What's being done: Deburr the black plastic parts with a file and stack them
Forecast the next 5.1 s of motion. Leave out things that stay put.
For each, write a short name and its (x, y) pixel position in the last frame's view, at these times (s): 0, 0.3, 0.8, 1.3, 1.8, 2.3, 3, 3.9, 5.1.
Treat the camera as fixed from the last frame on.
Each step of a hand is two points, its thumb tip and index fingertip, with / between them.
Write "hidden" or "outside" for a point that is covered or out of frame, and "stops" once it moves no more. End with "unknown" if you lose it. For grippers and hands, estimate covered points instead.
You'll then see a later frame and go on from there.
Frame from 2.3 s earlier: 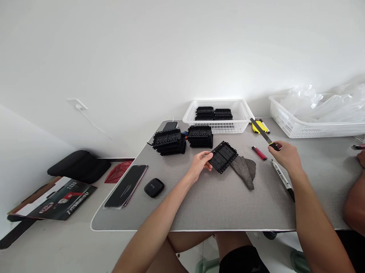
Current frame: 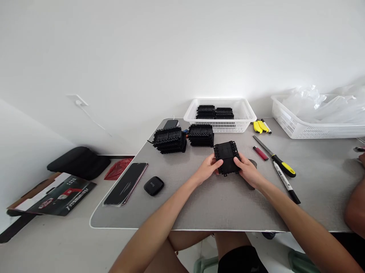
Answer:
black plastic plate with toothed edges: (226, 158) (225, 156) (223, 158) (228, 162) (223, 157) (224, 156) (225, 155) (228, 148) (227, 161)
left hand: (223, 159)/(224, 155) (218, 154)/(220, 153) (216, 155)/(219, 156) (220, 158)/(223, 159) (216, 154)/(217, 157) (217, 154)/(217, 155) (217, 157)/(215, 142) (224, 162)/(222, 146) (220, 154)/(223, 147)
right hand: (234, 157)/(228, 153) (233, 157)/(229, 160) (231, 161)/(230, 161) (236, 155)/(235, 156) (227, 171)/(226, 161) (231, 166)/(229, 159) (233, 163)/(232, 156) (232, 162)/(232, 152) (236, 158)/(234, 149)

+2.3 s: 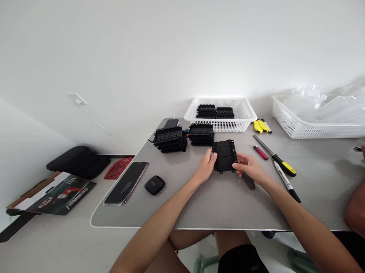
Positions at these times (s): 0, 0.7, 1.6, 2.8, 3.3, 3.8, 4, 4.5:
black plastic plate with toothed edges: (225, 155) (226, 154) (229, 148) (227, 160) (228, 153) (228, 160) (228, 156) (225, 153)
left hand: (217, 153)/(218, 154) (218, 156)/(215, 142) (225, 161)/(223, 145) (221, 153)/(224, 147) (222, 162)/(223, 144) (220, 153)/(222, 148) (220, 157)/(221, 145) (228, 166)/(223, 143)
right hand: (232, 165)/(230, 158) (234, 163)/(233, 155) (233, 161)/(233, 151) (237, 158)/(234, 148) (239, 162)/(237, 143) (240, 154)/(234, 152) (239, 158)/(236, 148) (232, 166)/(230, 150)

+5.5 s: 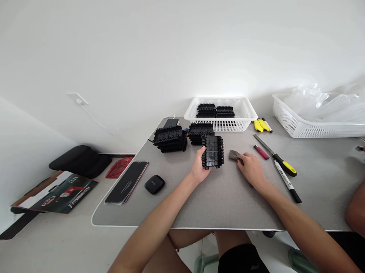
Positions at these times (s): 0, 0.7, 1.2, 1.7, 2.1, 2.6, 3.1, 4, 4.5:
black plastic plate with toothed edges: (213, 152) (214, 153) (219, 157) (216, 156) (224, 163) (215, 155) (226, 163) (224, 153) (230, 161)
gray cloth: (237, 158) (232, 170) (239, 167) (237, 170) (236, 172) (232, 191) (234, 169) (236, 183) (234, 169)
left hand: (205, 146)/(214, 146) (205, 146)/(217, 147) (213, 150)/(225, 154) (211, 149)/(219, 147) (225, 159)/(229, 153) (210, 149)/(218, 152) (221, 156)/(226, 150) (219, 153)/(221, 150) (228, 161)/(229, 153)
right hand: (239, 161)/(235, 160) (231, 166)/(222, 155) (240, 157)/(233, 146) (236, 162)/(228, 154) (232, 164)/(227, 153) (227, 175)/(219, 170) (233, 162)/(227, 150) (234, 166)/(228, 163) (232, 158)/(227, 148)

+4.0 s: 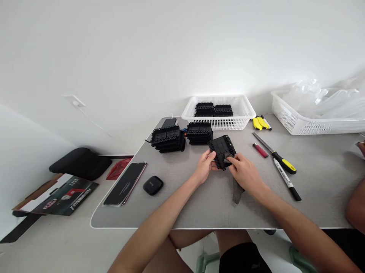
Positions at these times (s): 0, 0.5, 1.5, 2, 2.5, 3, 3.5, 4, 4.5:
black plastic plate with toothed edges: (222, 152) (229, 160) (221, 152) (221, 148) (224, 159) (223, 157) (221, 154) (207, 148) (208, 147)
gray cloth: (236, 182) (233, 169) (237, 182) (237, 162) (243, 159) (238, 151) (235, 146) (220, 169) (222, 162)
left hand: (218, 153)/(220, 149) (227, 160)/(228, 152) (217, 153)/(217, 148) (219, 157)/(209, 142) (219, 155)/(220, 156) (220, 162)/(219, 153) (218, 159)/(213, 152) (206, 152)/(199, 148) (206, 152)/(199, 148)
right hand: (233, 165)/(227, 162) (231, 157)/(225, 147) (234, 162)/(227, 161) (241, 151)/(239, 145) (244, 152)/(238, 151) (242, 152)/(234, 142) (238, 155)/(231, 143) (225, 173)/(217, 166) (225, 170)/(215, 161)

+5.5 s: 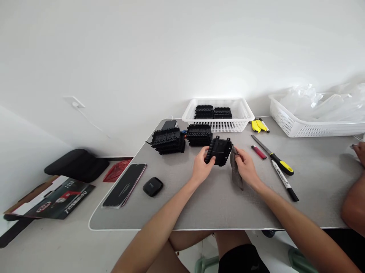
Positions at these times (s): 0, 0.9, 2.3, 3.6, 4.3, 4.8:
black plastic plate with toothed edges: (219, 151) (218, 157) (217, 157) (211, 156) (216, 158) (223, 150)
gray cloth: (236, 167) (230, 154) (234, 170) (225, 156) (231, 178) (238, 171)
left hand: (215, 157)/(214, 149) (209, 162)/(216, 155) (211, 160)/(217, 156) (214, 164)/(212, 143) (219, 165)/(218, 146) (214, 153)/(214, 146)
right hand: (237, 156)/(230, 147) (234, 164)/(224, 149) (239, 156)/(231, 147) (231, 166)/(218, 155) (225, 160)/(220, 156) (237, 151)/(233, 149)

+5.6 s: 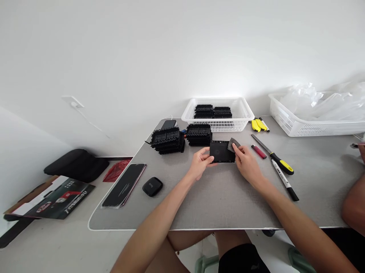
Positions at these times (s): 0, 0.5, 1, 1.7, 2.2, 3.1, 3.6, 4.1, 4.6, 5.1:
black plastic plate with toothed edges: (224, 151) (221, 152) (221, 151) (213, 146) (215, 146) (223, 151) (219, 148) (220, 147) (221, 145) (224, 144)
gray cloth: (234, 147) (230, 155) (239, 155) (238, 155) (227, 157) (233, 154) (234, 156) (236, 148) (233, 147) (223, 151)
left hand: (216, 157)/(215, 149) (212, 155)/(211, 150) (214, 155)/(208, 154) (208, 151)/(201, 150) (210, 152)/(204, 152) (219, 155)/(214, 154) (215, 153)/(211, 150) (215, 156)/(211, 146) (217, 156)/(213, 142) (221, 158)/(218, 143)
right hand: (237, 156)/(230, 145) (236, 162)/(226, 155) (245, 152)/(239, 140) (242, 156)/(233, 147) (232, 165)/(222, 158) (236, 156)/(229, 142) (236, 157)/(229, 145) (239, 155)/(230, 146) (236, 156)/(227, 146) (230, 159)/(218, 152)

